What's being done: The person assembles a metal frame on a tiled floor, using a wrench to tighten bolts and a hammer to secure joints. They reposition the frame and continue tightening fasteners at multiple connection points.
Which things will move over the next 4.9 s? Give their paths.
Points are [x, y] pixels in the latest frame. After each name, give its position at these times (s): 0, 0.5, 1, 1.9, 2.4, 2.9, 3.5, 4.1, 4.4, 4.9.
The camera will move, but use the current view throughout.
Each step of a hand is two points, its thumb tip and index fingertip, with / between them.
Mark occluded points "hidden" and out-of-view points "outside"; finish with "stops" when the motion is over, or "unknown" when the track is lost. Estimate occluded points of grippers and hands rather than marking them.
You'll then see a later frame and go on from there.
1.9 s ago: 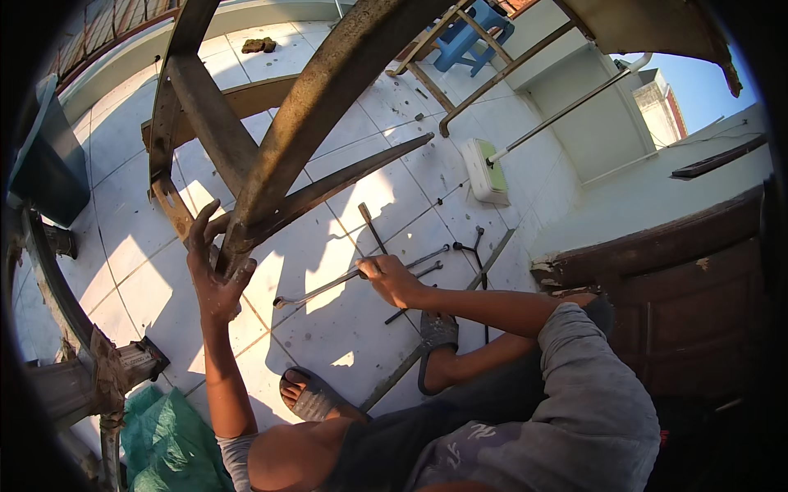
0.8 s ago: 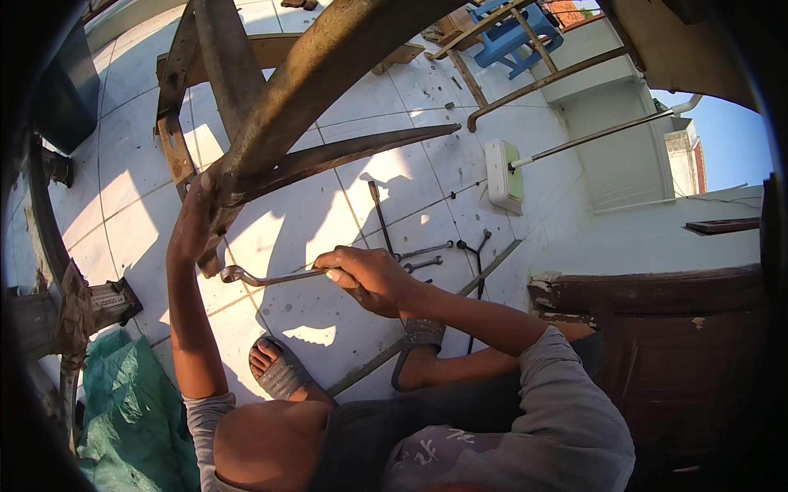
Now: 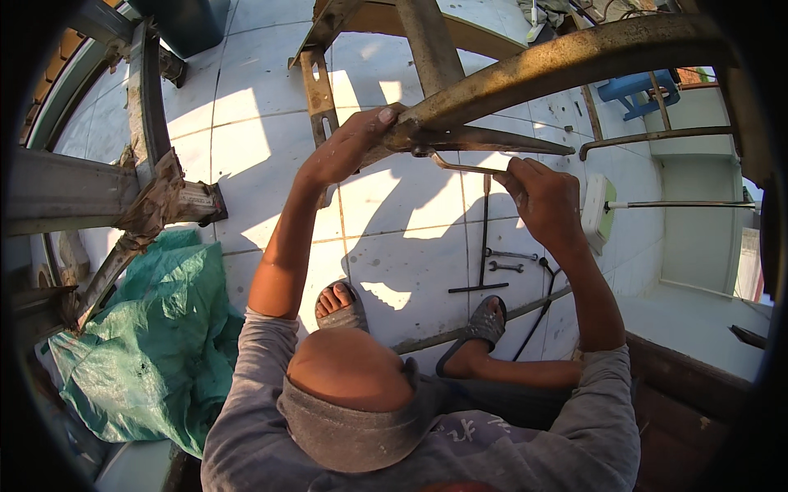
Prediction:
long silver offset ring wrench: [483, 170] [377, 183] [481, 172] [450, 201] [485, 172] [460, 172] [358, 173] [484, 159] [490, 122] [477, 196]
left hand: [389, 106]/[412, 123] [327, 91]/[393, 106] [373, 105]/[407, 106] [376, 114]/[404, 113] [379, 125]/[406, 120] [367, 108]/[412, 121] [334, 78]/[393, 96] [398, 111]/[419, 108] [387, 116]/[412, 110] [394, 126]/[419, 118]
right hand: [500, 179]/[511, 172] [368, 189]/[338, 203] [486, 126]/[510, 165] [481, 208]/[480, 201] [521, 182]/[524, 168] [474, 173]/[480, 173] [337, 177]/[300, 197] [528, 163]/[458, 193] [551, 108]/[557, 114] [524, 201]/[532, 209]

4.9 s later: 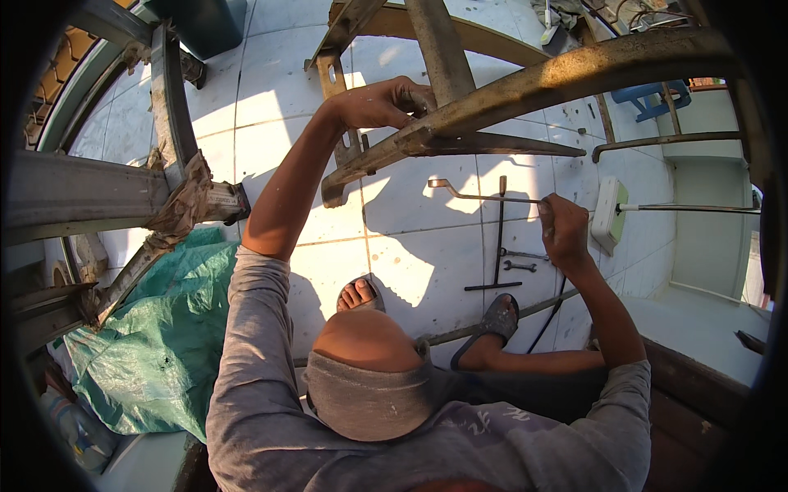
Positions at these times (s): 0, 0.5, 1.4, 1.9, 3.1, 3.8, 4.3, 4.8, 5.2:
long silver offset ring wrench: [495, 198] [505, 165] [368, 175] [496, 153] [465, 167] [474, 153] [459, 203] [506, 158] [495, 167]
left hand: [419, 131]/[442, 125] [384, 99]/[406, 79] [352, 82]/[405, 102] [440, 144]/[422, 86] [381, 91]/[417, 111] [409, 117]/[431, 112] [413, 120]/[433, 118] [419, 125]/[439, 116] [417, 132]/[438, 120]
right hand: [538, 203]/[546, 211] [549, 174]/[563, 181] [315, 192]/[309, 205] [558, 129]/[573, 152] [462, 169]/[484, 171] [529, 146]/[531, 162] [477, 213]/[494, 217] [529, 166]/[547, 164] [524, 174]/[546, 176]

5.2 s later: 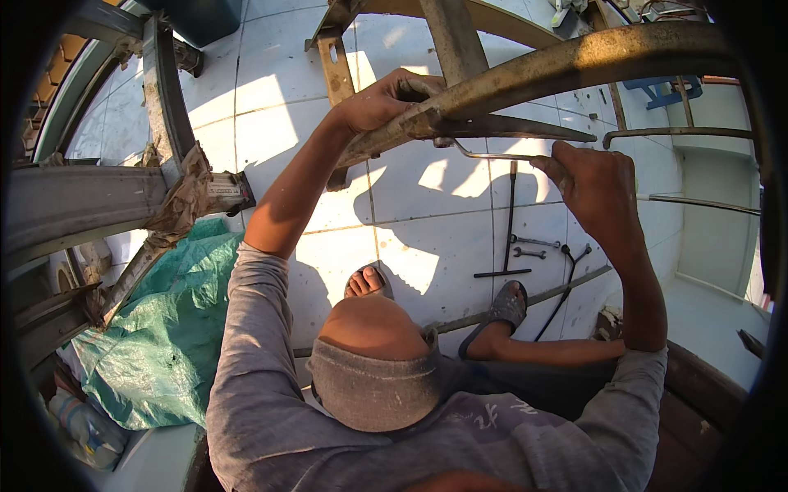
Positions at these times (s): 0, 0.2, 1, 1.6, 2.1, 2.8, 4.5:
long silver offset ring wrench: [510, 156] [510, 145] [377, 181] [523, 177] [503, 138] [440, 154] [472, 184]
left hand: [425, 118]/[448, 104] [424, 115]/[447, 101] [441, 110]/[462, 98] [425, 103]/[446, 83] [429, 98]/[447, 81] [426, 104]/[440, 86] [430, 103]/[441, 106]
right hand: [540, 165]/[562, 168] [537, 149]/[554, 148] [389, 163]/[327, 210] [551, 167]/[494, 186] [545, 143]/[542, 133] [427, 165]/[433, 162] [480, 209]/[476, 200]

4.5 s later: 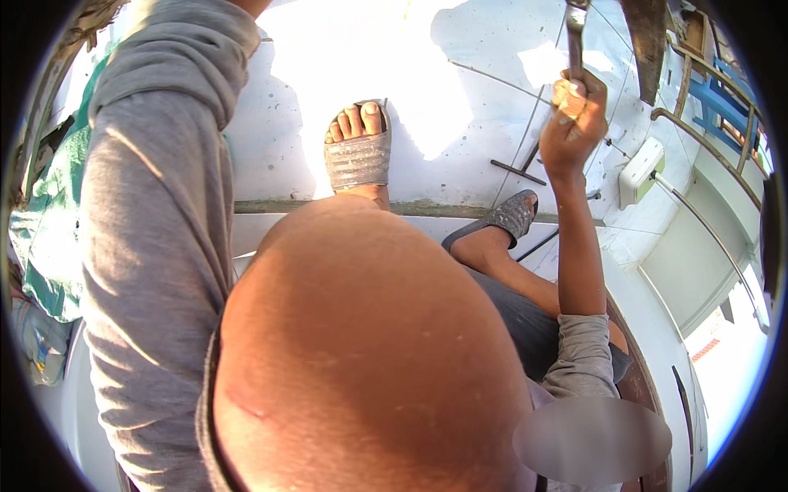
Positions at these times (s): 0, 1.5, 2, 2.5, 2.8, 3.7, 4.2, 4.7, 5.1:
long silver offset ring wrench: [575, 52] [663, 104] [612, 64] [570, 44] [602, 41] [579, 26] outside [655, 9] [603, 40]
right hand: [576, 84]/[568, 73] [673, 106]/[642, 99] [611, 85]/[583, 76] [582, 56]/[577, 63] [610, 54]/[618, 62] [583, 17]/[575, 29] outside [681, 5]/[687, 22] [622, 64]/[603, 59]

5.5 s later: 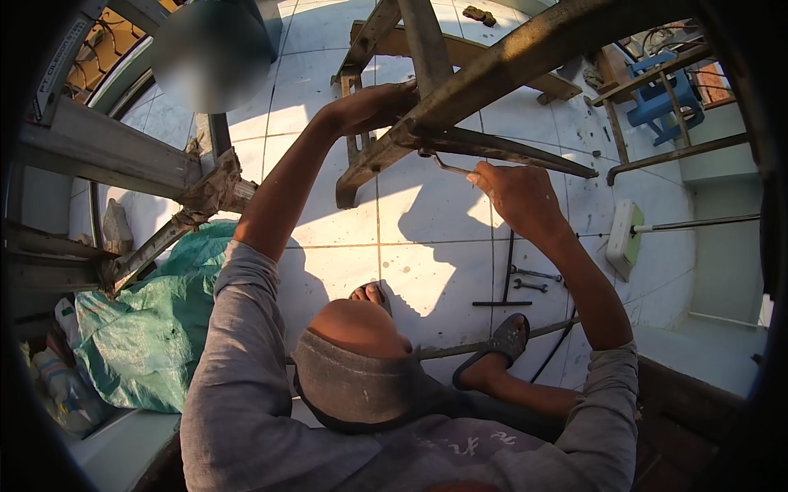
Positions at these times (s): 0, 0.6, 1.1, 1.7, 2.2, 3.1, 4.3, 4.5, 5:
long silver offset ring wrench: [467, 172] [470, 169] [470, 164] [366, 162] [370, 100] [405, 123] [438, 98] [472, 120] [475, 131]
left hand: [405, 87]/[426, 103] [380, 119]/[411, 136] [376, 125]/[403, 136] [373, 113]/[413, 127] [370, 104]/[393, 91] [414, 128]/[404, 98] [421, 131]/[401, 107] [414, 130]/[394, 110] [416, 134]/[397, 114]
right hand: [474, 181]/[488, 180] [478, 176]/[495, 171] [473, 169]/[490, 174] [378, 151]/[342, 157] [380, 81]/[377, 71] [471, 124]/[455, 112] [481, 60]/[486, 71] [526, 98]/[530, 110] [512, 141]/[525, 117]

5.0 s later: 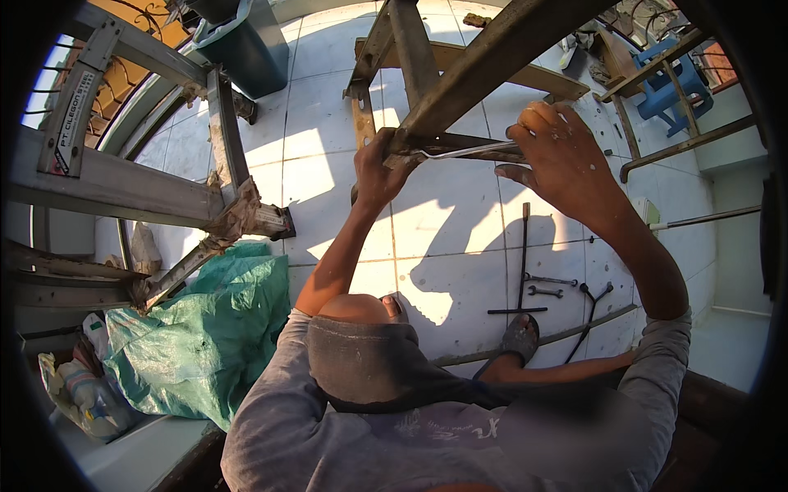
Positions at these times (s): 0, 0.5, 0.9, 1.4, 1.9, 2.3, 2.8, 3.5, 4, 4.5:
long silver offset ring wrench: [474, 150] [400, 187] [427, 198] [466, 215] [471, 192] [486, 173] [482, 170] [373, 162] [470, 188] [484, 278]
left hand: [422, 155]/[403, 136] [395, 184]/[405, 147] [399, 164]/[403, 136] [392, 134]/[411, 123] [416, 140]/[428, 128] [421, 141]/[433, 133] [419, 143]/[437, 133] [411, 131]/[418, 133] [417, 135]/[421, 138] [414, 147]/[432, 123]
right hand: [511, 157]/[522, 132] [381, 190]/[357, 192] [376, 91]/[384, 114] [464, 222]/[446, 255] [488, 200]/[505, 197] [515, 176]/[530, 166] [499, 171]/[515, 169] [413, 130]/[404, 151] [500, 180]/[504, 200] [511, 305]/[496, 303]

